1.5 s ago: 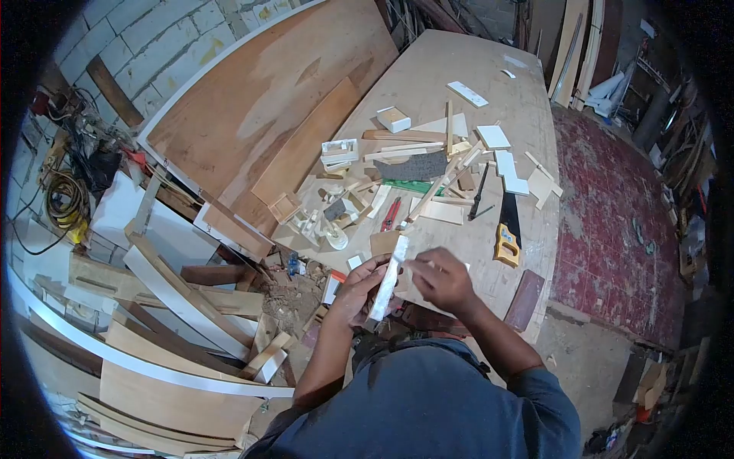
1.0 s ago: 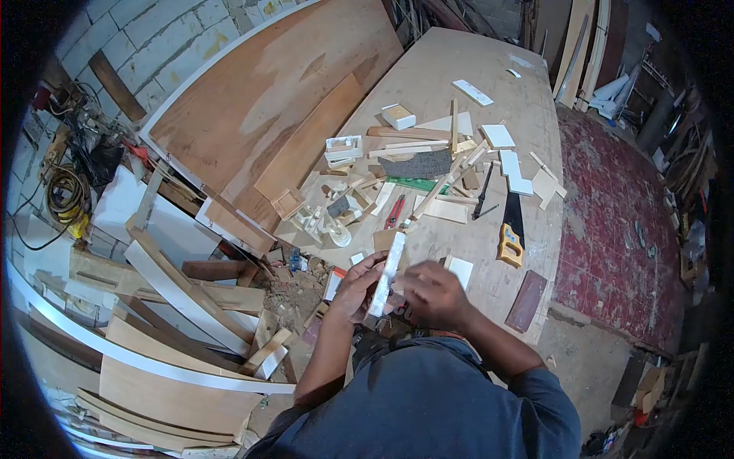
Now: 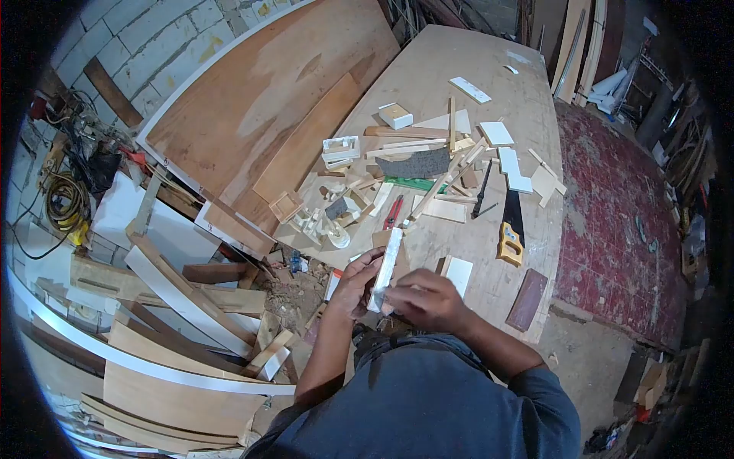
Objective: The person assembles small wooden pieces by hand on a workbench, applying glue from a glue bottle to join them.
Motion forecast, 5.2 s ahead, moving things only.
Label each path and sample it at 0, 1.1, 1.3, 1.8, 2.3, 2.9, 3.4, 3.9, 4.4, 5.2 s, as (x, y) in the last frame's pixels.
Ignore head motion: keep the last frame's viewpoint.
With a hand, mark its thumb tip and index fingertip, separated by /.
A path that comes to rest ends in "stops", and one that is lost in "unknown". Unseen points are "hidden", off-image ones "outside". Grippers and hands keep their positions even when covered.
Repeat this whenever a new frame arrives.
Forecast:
white-faced plywood strip: (387, 270) (383, 266) (385, 266) (386, 266) (383, 268) (387, 271) (395, 283) (397, 287) (400, 285) (410, 285)
thin metal blade: (382, 295) (383, 303) (390, 293) (391, 300) (383, 308) (405, 258) (409, 249) (420, 245) (428, 248) (433, 237)
left hand: (378, 260)/(388, 250) (375, 256)/(384, 246) (378, 257)/(385, 247) (376, 257)/(383, 249) (377, 258)/(384, 249) (379, 262)/(388, 254) (386, 273)/(397, 262) (389, 278)/(403, 264) (393, 276)/(403, 262) (404, 276)/(411, 260)
right hand: (400, 297)/(392, 288) (400, 311)/(391, 301) (404, 299)/(394, 285) (401, 299)/(393, 289) (402, 308)/(392, 299) (419, 269)/(415, 258) (421, 257)/(419, 252) (434, 249)/(432, 245) (441, 252)/(440, 243) (442, 240)/(440, 234)

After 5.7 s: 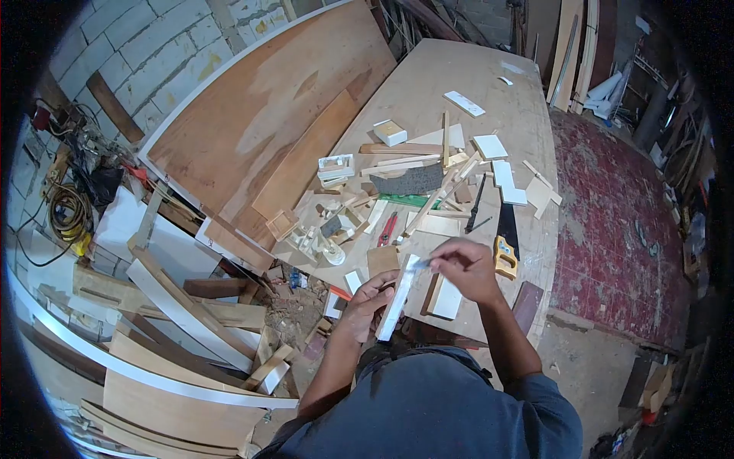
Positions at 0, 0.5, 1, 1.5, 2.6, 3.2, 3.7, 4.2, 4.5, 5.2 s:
white-faced plywood strip: (399, 297) (398, 294) (395, 288) stops
thin metal blade: (421, 264) (420, 255) (419, 250) (417, 242) (408, 255) (400, 285) (391, 295) (405, 279) (391, 294) (410, 267)
left hand: (393, 290)/(402, 273) (389, 286)/(399, 271) (390, 281)/(399, 266) (386, 278)/(394, 263) stops
right hand: (435, 264)/(433, 257) (430, 261)/(429, 252) (434, 246)/(434, 238) (429, 247)/(430, 238) (423, 270)/(421, 261) (412, 301)/(409, 295) (410, 309)/(404, 304) (418, 290)/(417, 284) (411, 304)/(408, 299) (422, 267)/(420, 260)

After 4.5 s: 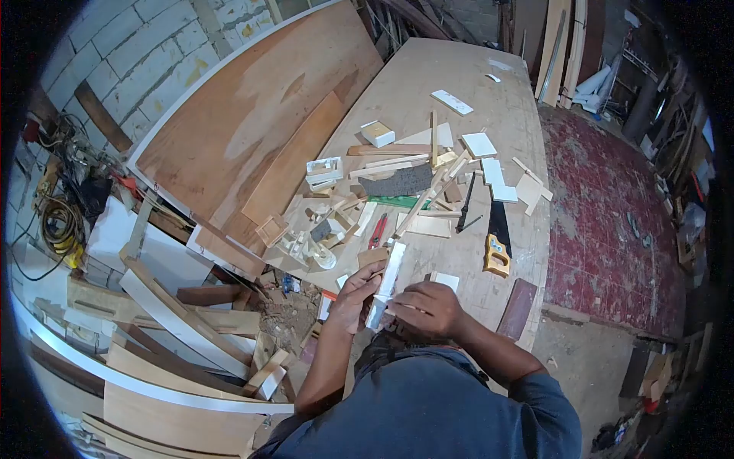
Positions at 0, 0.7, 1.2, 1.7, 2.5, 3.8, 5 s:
white-faced plywood strip: (387, 286) (386, 288) (393, 290) (398, 291) (391, 293) (371, 301) (347, 292)
thin metal blade: (382, 299) (400, 271) (408, 272) (416, 265) (400, 284) (389, 277) (352, 327)
left hand: (378, 277)/(388, 262) (376, 281)/(385, 266) (388, 284)/(397, 270) (392, 283)/(400, 268) (384, 284)/(392, 271) (361, 294)/(368, 276) (337, 285)/(344, 272)
right hand: (403, 309)/(399, 304) (412, 271)/(411, 263) (419, 272)/(419, 265) (426, 277)/(427, 273) (411, 295)/(414, 293) (403, 284)/(404, 281) (369, 333)/(365, 329)

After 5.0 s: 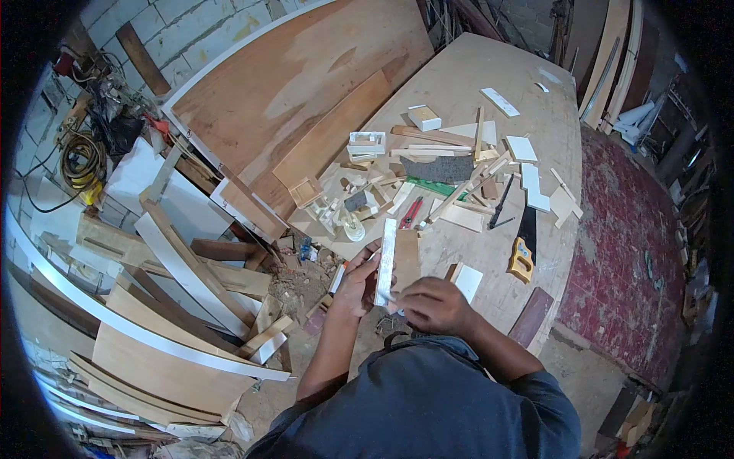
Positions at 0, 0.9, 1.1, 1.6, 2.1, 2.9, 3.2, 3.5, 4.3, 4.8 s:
white-faced plywood strip: (385, 263) (361, 262) (348, 255) (322, 243) (304, 251) (312, 270) (311, 270) (314, 270) (327, 272) (319, 275)
thin metal blade: (389, 298) (369, 279) (352, 287) (322, 268) (318, 276) (291, 304) (290, 308) (298, 299) stops
left hand: (377, 253)/(385, 243) (355, 252)/(357, 241) (343, 248)/(343, 238) (311, 235)/(325, 227) (291, 245)/(313, 230) (302, 259)/(320, 253) (302, 258)/(319, 251) (307, 261)/(325, 257) (320, 262)/(334, 259) (312, 265)/(330, 254)
right hand: (404, 308)/(403, 303) (384, 282)/(379, 273) (369, 293)/(363, 284) (339, 274)/(339, 266) (325, 289)/(324, 283) (302, 323)/(297, 316) (300, 325)/(294, 320) (309, 317)/(304, 312) (318, 304)/(314, 295) (311, 302)/(312, 294)

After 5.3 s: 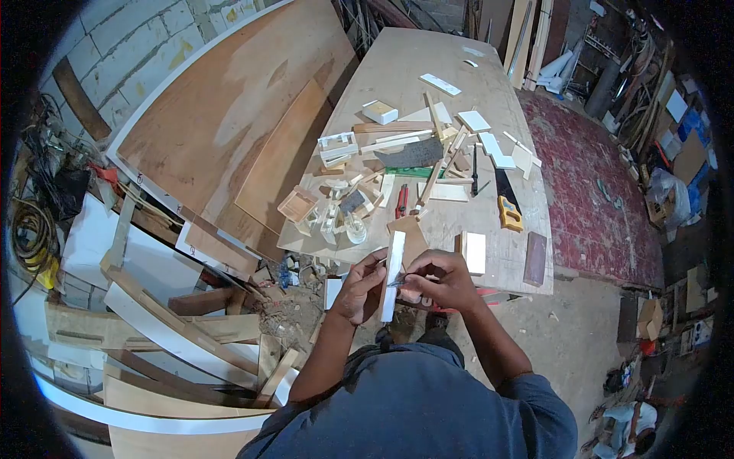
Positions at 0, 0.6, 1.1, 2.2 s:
thin metal blade: (396, 285) (410, 264) (405, 300) (408, 303)
left hand: (384, 269)/(394, 250) (395, 279)/(404, 260) (389, 276)/(401, 259) (395, 278)/(406, 263)
right hand: (410, 279)/(412, 274) (423, 263)/(424, 257) (418, 302)/(415, 296) (423, 304)/(421, 296)

